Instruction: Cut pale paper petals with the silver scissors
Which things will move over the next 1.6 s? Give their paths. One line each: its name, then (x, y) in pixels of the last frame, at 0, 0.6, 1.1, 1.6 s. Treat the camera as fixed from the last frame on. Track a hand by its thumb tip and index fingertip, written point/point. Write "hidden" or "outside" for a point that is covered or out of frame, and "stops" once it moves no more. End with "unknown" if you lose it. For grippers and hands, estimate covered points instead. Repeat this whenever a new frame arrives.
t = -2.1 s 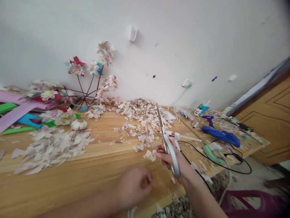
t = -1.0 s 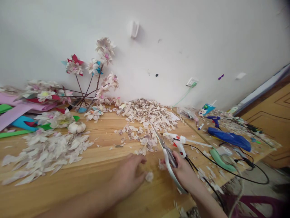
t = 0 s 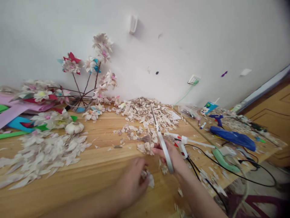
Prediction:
silver scissors: (160, 137) (163, 143) (144, 141) (146, 140)
pale paper petal: (147, 147) (148, 150) (130, 153) (129, 153)
left hand: (144, 178)/(149, 170) (160, 195)/(164, 191) (130, 153)/(123, 145) (129, 151)/(124, 144)
right hand: (150, 149)/(155, 145) (155, 154)/(157, 153) (131, 154)/(141, 151) (134, 157)/(141, 151)

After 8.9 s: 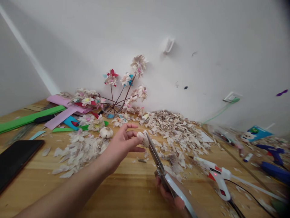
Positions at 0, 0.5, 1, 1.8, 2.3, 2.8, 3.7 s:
silver scissors: hidden hidden hidden (163, 171) (165, 169) (168, 165) (173, 158)
pale paper petal: (142, 138) (142, 139) (142, 138) (143, 135) (144, 139) (158, 170) (157, 175)
left hand: (144, 136)/(138, 128) (144, 135)/(137, 126) (146, 135)/(136, 125) (145, 134)/(136, 125) (146, 140)/(139, 128) (156, 171)/(155, 154) (156, 177)/(155, 161)

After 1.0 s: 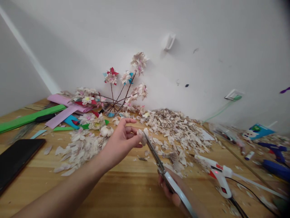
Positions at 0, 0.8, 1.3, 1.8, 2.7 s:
silver scissors: hidden (164, 169) (165, 167) (169, 163) (174, 156)
pale paper petal: (143, 136) (143, 133) (144, 137) (158, 168) (158, 173)
left hand: (146, 133)/(137, 123) (146, 132)/(136, 123) (147, 138)/(139, 126) (157, 169)/(156, 152) (157, 175)/(156, 159)

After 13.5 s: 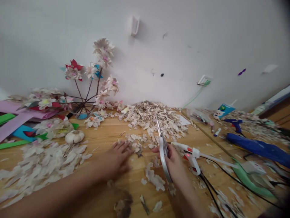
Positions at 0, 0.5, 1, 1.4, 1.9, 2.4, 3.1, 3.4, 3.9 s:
silver scissors: (162, 144) (161, 143) (157, 145) (156, 144) (146, 147) (139, 151) (140, 149) (141, 149) (143, 150)
pale paper petal: hidden hidden hidden hidden (129, 165) (131, 172) (130, 168) (130, 166) (132, 169)
left hand: (131, 169)/(136, 152) (127, 156)/(132, 147) (122, 162)/(127, 159) (126, 145)/(133, 143) (131, 165)/(130, 158) (133, 176)/(132, 165) (131, 168)/(130, 161) (131, 165)/(131, 158) (130, 164)/(128, 157)
right hand: (158, 152)/(159, 147) (157, 152)/(158, 148) (153, 155)/(154, 150) (152, 154)/(153, 149) (135, 165)/(142, 156) (129, 168)/(137, 160) (131, 168)/(136, 160) stops

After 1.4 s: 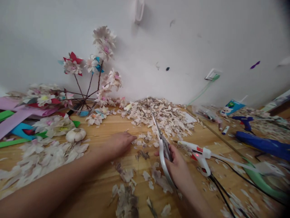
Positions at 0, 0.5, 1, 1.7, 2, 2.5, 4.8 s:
silver scissors: (162, 143) (151, 147) (144, 151) (146, 149) (147, 149) (149, 150) hidden
pale paper petal: hidden (134, 166) (136, 173) (135, 170) (135, 167) (137, 170) (107, 130)
left hand: (130, 144)/(137, 141) (136, 166)/(134, 158) (139, 179)/(137, 166) (137, 171)/(135, 161) (137, 167)/(136, 158) (135, 166)/(132, 158) (105, 128)/(99, 124)
right hand: (159, 154)/(159, 148) (141, 167)/(148, 156) (135, 169)/(143, 160) (136, 170)/(141, 160) (137, 172)/(142, 160) (138, 172)/(143, 160) unknown

